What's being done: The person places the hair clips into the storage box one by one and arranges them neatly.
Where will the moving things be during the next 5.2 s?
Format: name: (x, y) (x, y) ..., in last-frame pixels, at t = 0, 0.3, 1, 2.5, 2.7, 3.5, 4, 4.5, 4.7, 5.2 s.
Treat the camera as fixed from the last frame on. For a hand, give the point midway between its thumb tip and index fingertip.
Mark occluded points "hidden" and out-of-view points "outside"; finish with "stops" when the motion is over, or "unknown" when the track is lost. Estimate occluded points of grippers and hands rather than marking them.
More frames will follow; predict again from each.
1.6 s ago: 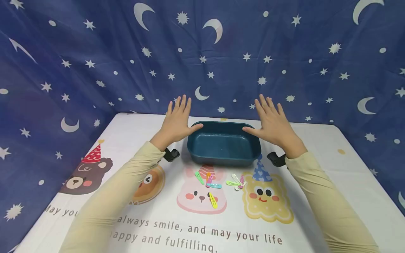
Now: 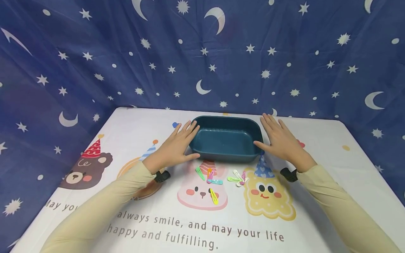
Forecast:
green hair clip: (200, 174) (200, 174) (200, 174) (201, 173) (201, 173) (201, 174) (201, 174) (202, 172) (202, 171) (205, 161)
left hand: (199, 140) (199, 150) (201, 175) (199, 172) (199, 173) (199, 173) (198, 173) (199, 171) (199, 171) (200, 160)

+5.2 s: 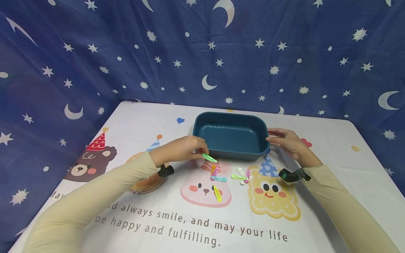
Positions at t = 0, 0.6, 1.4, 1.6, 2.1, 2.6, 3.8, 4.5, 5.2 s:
green hair clip: (209, 159) (219, 137) (230, 117) (232, 115) (237, 119) (241, 125) (242, 131) stops
left hand: (205, 158) (215, 137) (225, 117) (228, 116) (233, 120) (238, 125) (239, 131) (236, 132) (234, 131)

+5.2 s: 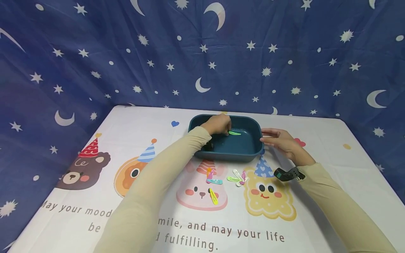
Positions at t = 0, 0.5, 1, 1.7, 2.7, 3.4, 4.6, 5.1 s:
left hand: (228, 133) (228, 131) (227, 129) (223, 141) (215, 161) (213, 175) (207, 175) (205, 175)

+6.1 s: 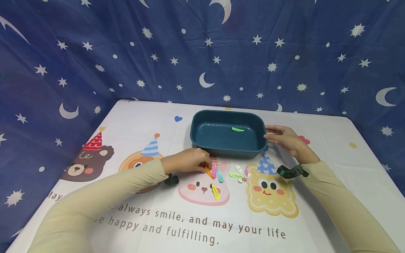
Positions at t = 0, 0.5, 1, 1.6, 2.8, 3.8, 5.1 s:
orange hair clip: (208, 171) (208, 172) (209, 170) (218, 154) (237, 121) (240, 129) (238, 134)
left hand: (207, 172) (207, 172) (208, 170) (213, 153) (232, 121) (236, 129) (233, 134)

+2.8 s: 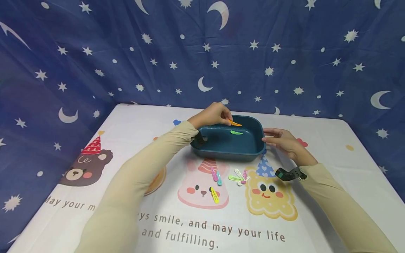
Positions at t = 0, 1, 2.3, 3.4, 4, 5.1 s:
orange hair clip: (235, 124) (238, 132) (236, 137) stops
left hand: (231, 124) (235, 132) (231, 137) (229, 135) (226, 132) (225, 138)

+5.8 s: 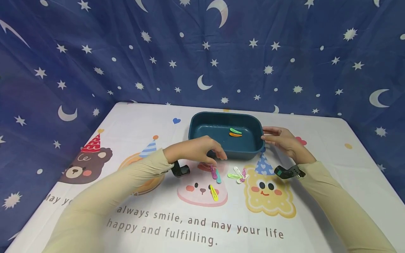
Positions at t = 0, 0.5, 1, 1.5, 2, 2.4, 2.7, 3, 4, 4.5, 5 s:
yellow hair clip: (214, 193) (214, 193) (214, 193) (213, 193) (206, 191) (204, 190) (204, 190) (205, 190) (205, 187) (212, 163) (220, 138)
left hand: (220, 162) (214, 189) (213, 194) (210, 192) (205, 186) (205, 184) (203, 191) (202, 192) (201, 187) (209, 164) (215, 140)

